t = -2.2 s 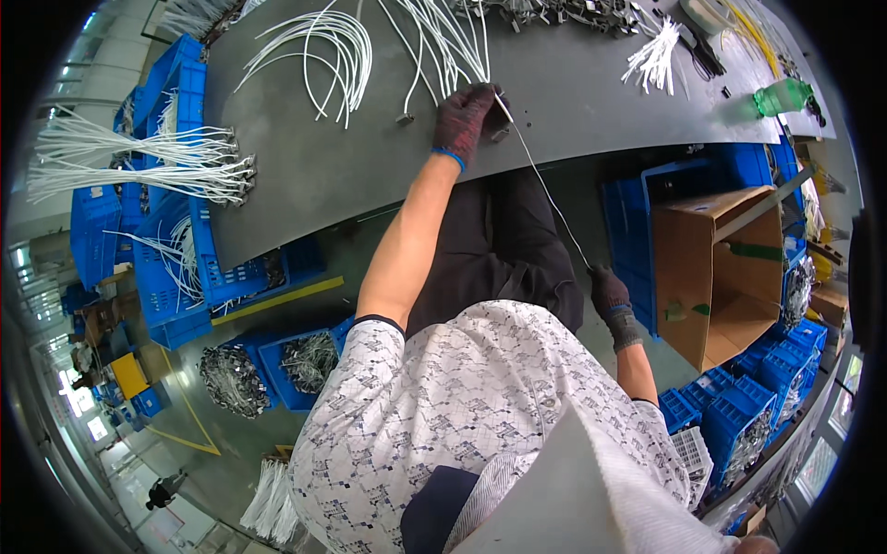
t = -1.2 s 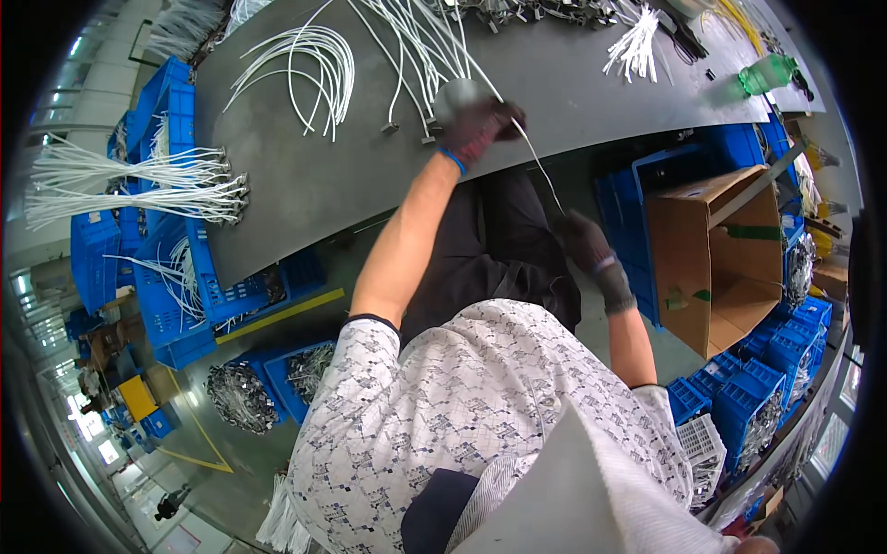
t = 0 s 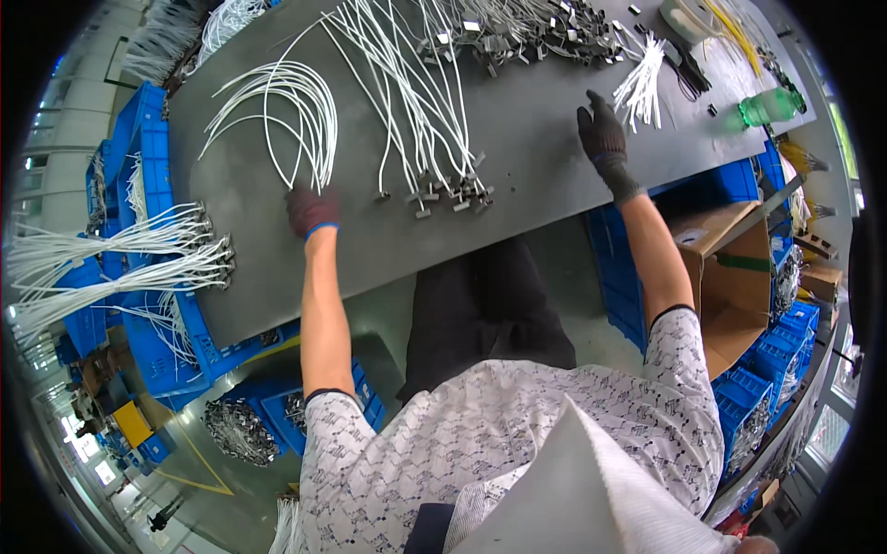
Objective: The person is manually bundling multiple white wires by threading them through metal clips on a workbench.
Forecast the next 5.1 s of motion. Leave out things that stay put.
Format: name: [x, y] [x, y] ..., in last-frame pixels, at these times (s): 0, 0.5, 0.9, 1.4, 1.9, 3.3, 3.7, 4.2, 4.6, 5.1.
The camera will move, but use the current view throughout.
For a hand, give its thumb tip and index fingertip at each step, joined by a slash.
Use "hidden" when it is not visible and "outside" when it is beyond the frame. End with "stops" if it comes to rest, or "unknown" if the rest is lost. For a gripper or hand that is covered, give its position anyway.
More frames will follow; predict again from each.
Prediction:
white plastic tube: hidden hidden [271, 145] [429, 98] [446, 62] hidden hidden hidden hidden hidden
thin wire with metal clip: hidden [566, 64] [572, 165] [552, 220] [555, 255] hidden hidden hidden hidden hidden
white plastic tube: hidden hidden hidden hidden hidden hidden hidden [319, 136] [304, 132] [406, 92]
thin wire with metal clip: hidden hidden hidden hidden hidden hidden hidden hidden [568, 87] [566, 200]
left hand: [330, 186]/[299, 184] [321, 199]/[320, 204] [323, 205]/[327, 202] [527, 142]/[530, 145] [529, 186]/[523, 185] [308, 177]/[303, 178] [296, 189]/[292, 196] [339, 231]/[343, 228] [325, 224]/[337, 206] [537, 167]/[537, 168]
right hand: [580, 108]/[588, 90] [569, 87]/[573, 88] [601, 290]/[601, 289] [578, 323]/[577, 321] [581, 342]/[581, 342] [563, 105]/[571, 88] [557, 75]/[563, 56] [573, 66]/[571, 49] [585, 154]/[586, 148] [579, 327]/[577, 322]

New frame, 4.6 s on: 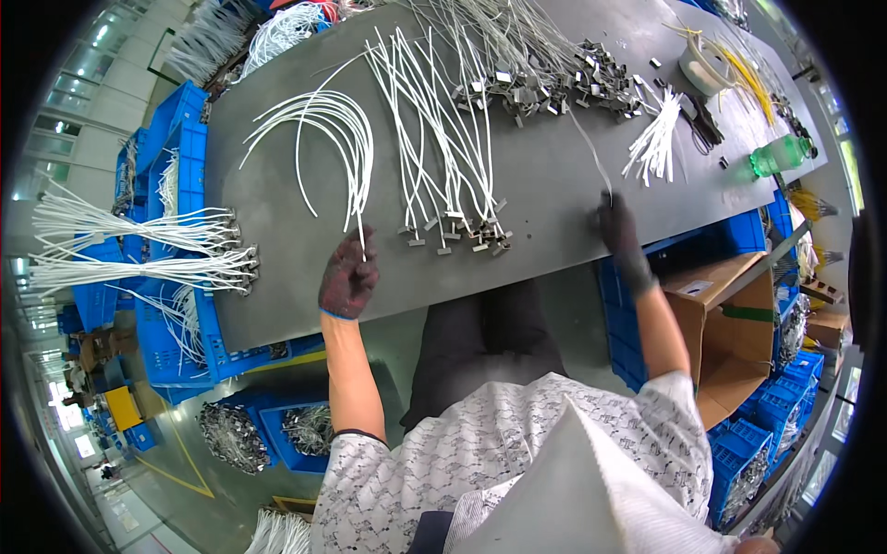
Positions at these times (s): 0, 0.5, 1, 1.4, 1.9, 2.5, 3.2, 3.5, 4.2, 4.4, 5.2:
white plastic tube: [346, 159] [441, 134] [360, 147] [384, 81] [382, 129] [501, 179] hidden hidden hidden hidden hidden
thin wire with metal clip: [588, 141] [578, 249] [551, 272] [543, 269] [522, 281] [544, 289] hidden hidden hidden hidden hidden
white plastic tube: [301, 118] [301, 118] [301, 118] [301, 118] [301, 118] [301, 118] [301, 118] [301, 116] [264, 159] [371, 131] [417, 124]
thin wire with metal clip: hidden hidden hidden hidden hidden hidden hidden [564, 114] [595, 267] [587, 246] [557, 285]
left hand: [356, 246]/[368, 231] [553, 215]/[553, 217] [490, 170]/[493, 175] [534, 238]/[530, 246] [407, 174]/[425, 170] [544, 269]/[549, 267] [318, 201]/[305, 206] [314, 204]/[308, 215] [255, 230]/[266, 207] [422, 196]/[429, 189] [517, 200]/[517, 203]
right hand: [599, 206]/[600, 200] [580, 371]/[579, 367] [585, 381]/[582, 376] [565, 337]/[566, 338] [572, 340]/[572, 344] [558, 256]/[541, 254] [542, 120]/[548, 106] [563, 135]/[572, 141] [597, 384]/[595, 381] [579, 381]/[577, 376] [582, 392]/[580, 387]

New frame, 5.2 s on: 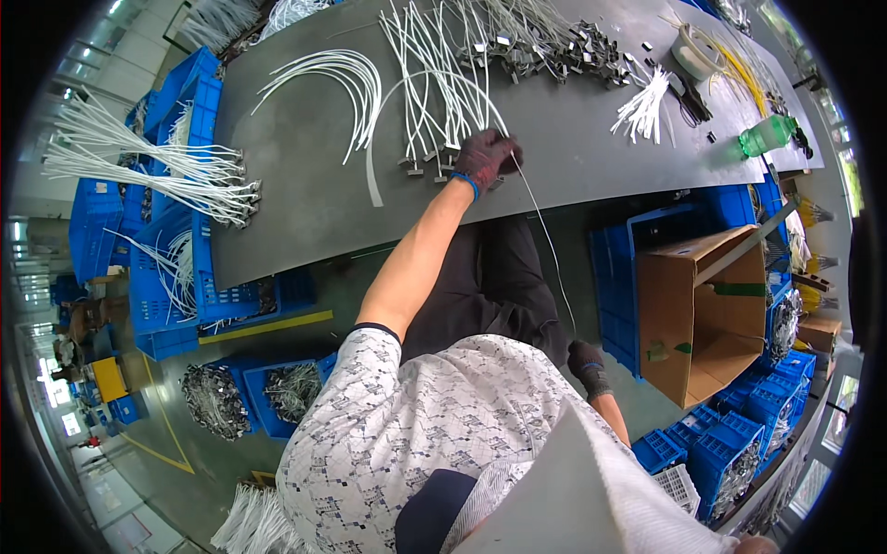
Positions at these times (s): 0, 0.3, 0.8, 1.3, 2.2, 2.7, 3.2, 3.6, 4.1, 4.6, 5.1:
white plastic tube: [423, 72] [376, 73] [375, 92] [503, 64] [494, 115] hidden hidden hidden hidden hidden hidden
thin wire with metal clip: [549, 242] [550, 237] [550, 245] [560, 214] [525, 193] hidden hidden hidden hidden hidden hidden
white plastic tube: hidden hidden hidden hidden hidden hidden hidden [342, 91] [356, 97] [413, 66] [381, 52]
thin wire with metal clip: hidden hidden hidden hidden hidden hidden [562, 99] [589, 215] [578, 219] [548, 218] [544, 220]
left hand: [510, 134]/[511, 139] [488, 116]/[492, 122] [509, 138]/[510, 143] [557, 188]/[555, 191] [515, 158]/[520, 165] [356, 149]/[341, 150] [357, 156]/[345, 160] [366, 160]/[363, 158] [379, 174]/[378, 175] [499, 132]/[499, 126] [490, 103]/[492, 105]
right hand: [573, 352]/[571, 348] [575, 351]/[573, 347] [573, 350]/[572, 347] [565, 235]/[564, 231] [541, 158]/[516, 170] [556, 86]/[561, 69] [570, 155]/[566, 155] [581, 352]/[581, 347] [573, 349]/[572, 349] [562, 304]/[557, 302] [570, 331]/[568, 330]

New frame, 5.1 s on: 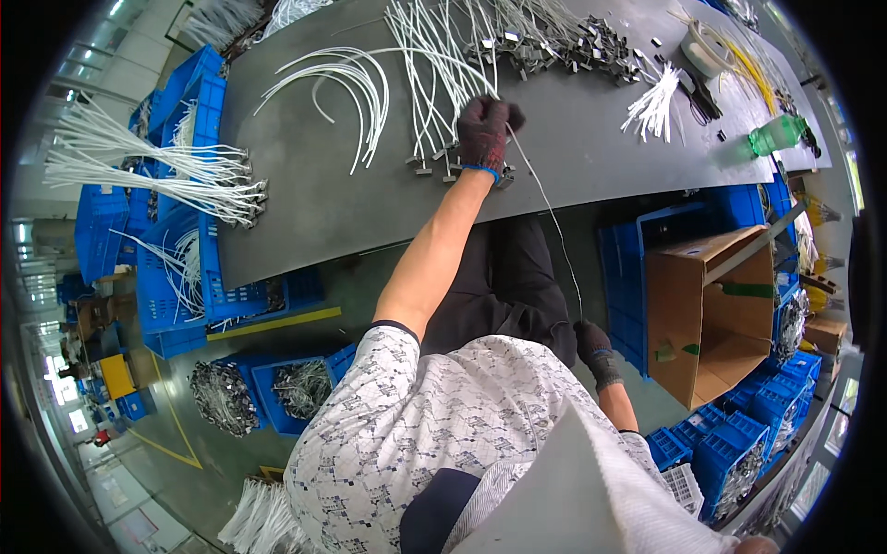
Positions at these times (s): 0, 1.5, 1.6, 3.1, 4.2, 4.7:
white plastic tube: [388, 50] [521, 147] [522, 149] hidden hidden hidden
thin wire with metal clip: [554, 219] [562, 245] [560, 244] hidden hidden hidden
white plastic tube: hidden hidden hidden [346, 80] [416, 84] [345, 63]
thin wire with metal clip: hidden hidden hidden [567, 93] [535, 198] [538, 213]
left hand: [501, 102]/[502, 104] [549, 185]/[554, 189] [549, 190]/[554, 193] [363, 169]/[357, 170] [510, 164]/[510, 163] [464, 86]/[469, 90]
right hand: [580, 331]/[577, 329] [557, 230]/[562, 210] [555, 230]/[565, 205] [581, 151]/[580, 152] [572, 292]/[566, 283] [587, 323]/[584, 319]

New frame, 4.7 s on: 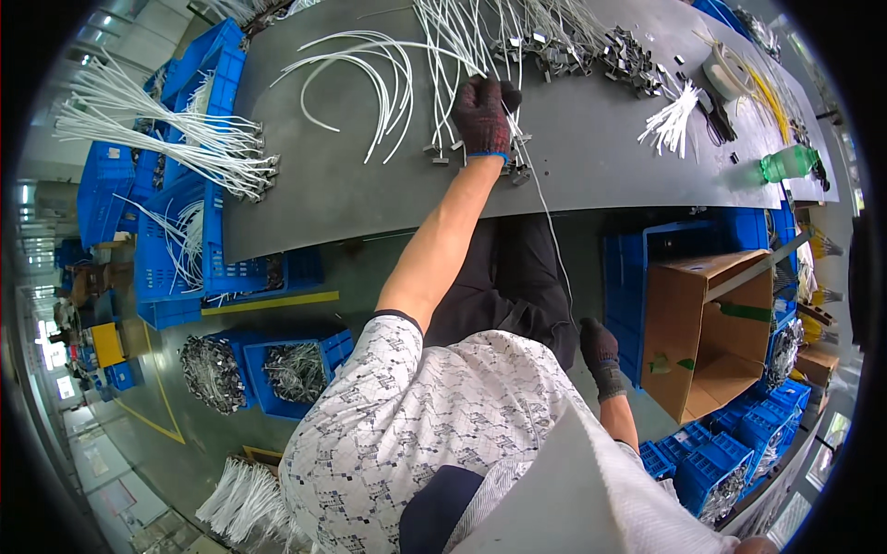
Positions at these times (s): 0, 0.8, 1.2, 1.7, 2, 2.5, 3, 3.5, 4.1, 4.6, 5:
white plastic tube: [374, 44] [470, 62] [526, 103] [525, 115] [521, 75] hidden hidden hidden hidden hidden hidden
thin wire with metal clip: [547, 215] [564, 231] [564, 235] [553, 208] [524, 135] hidden hidden hidden hidden hidden hidden
white plastic tube: hidden hidden hidden hidden hidden [367, 72] [380, 80] [455, 42] [428, 48] [520, 106] [552, 139]
thin wire with metal clip: hidden hidden hidden hidden hidden hidden [603, 123] [580, 219] [560, 227] [577, 245] [574, 249]
left hand: [491, 81]/[495, 84] [525, 148]/[526, 147] [554, 168]/[551, 174] [551, 194]/[552, 198] [515, 140]/[514, 147] [389, 157]/[377, 158] [402, 159]/[401, 163] [540, 133]/[540, 135] [529, 127]/[530, 129] [561, 184]/[564, 187] [572, 214]/[575, 214]
right hand: [587, 328]/[584, 323] [599, 307]/[598, 300] [582, 245]/[575, 243] [544, 210]/[549, 188] [565, 152]/[559, 153] [577, 78]/[583, 72] [616, 220]/[615, 216] [580, 320]/[577, 321] [580, 337]/[580, 338] [578, 292]/[576, 287] [570, 233]/[585, 213]

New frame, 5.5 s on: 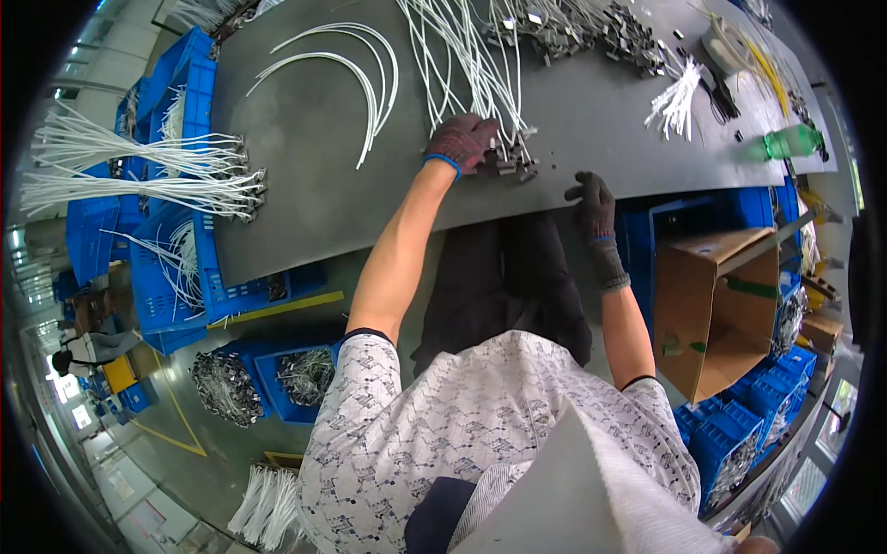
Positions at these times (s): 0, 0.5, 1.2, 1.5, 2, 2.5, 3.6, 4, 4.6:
bundle of white sleeved wires with clips: [468, 76] [473, 68] [466, 75] [460, 77] [465, 93] [433, 149] [369, 14] [389, 13] [346, 30]
left hand: [495, 133]/[485, 136] [454, 73]/[418, 77] [481, 86]/[428, 55] [471, 93]/[433, 78] [457, 104]/[447, 112] [430, 164]/[422, 172] [412, 6]/outside [408, 4]/outside outside
right hand: [590, 175]/[576, 176] [534, 103]/[539, 100] [587, 135]/[588, 126] [588, 136]/[589, 127] [586, 130]/[586, 123] [590, 133]/[590, 126] [598, 201]/[598, 194] [651, 170]/[654, 163] [658, 163]/[660, 162]

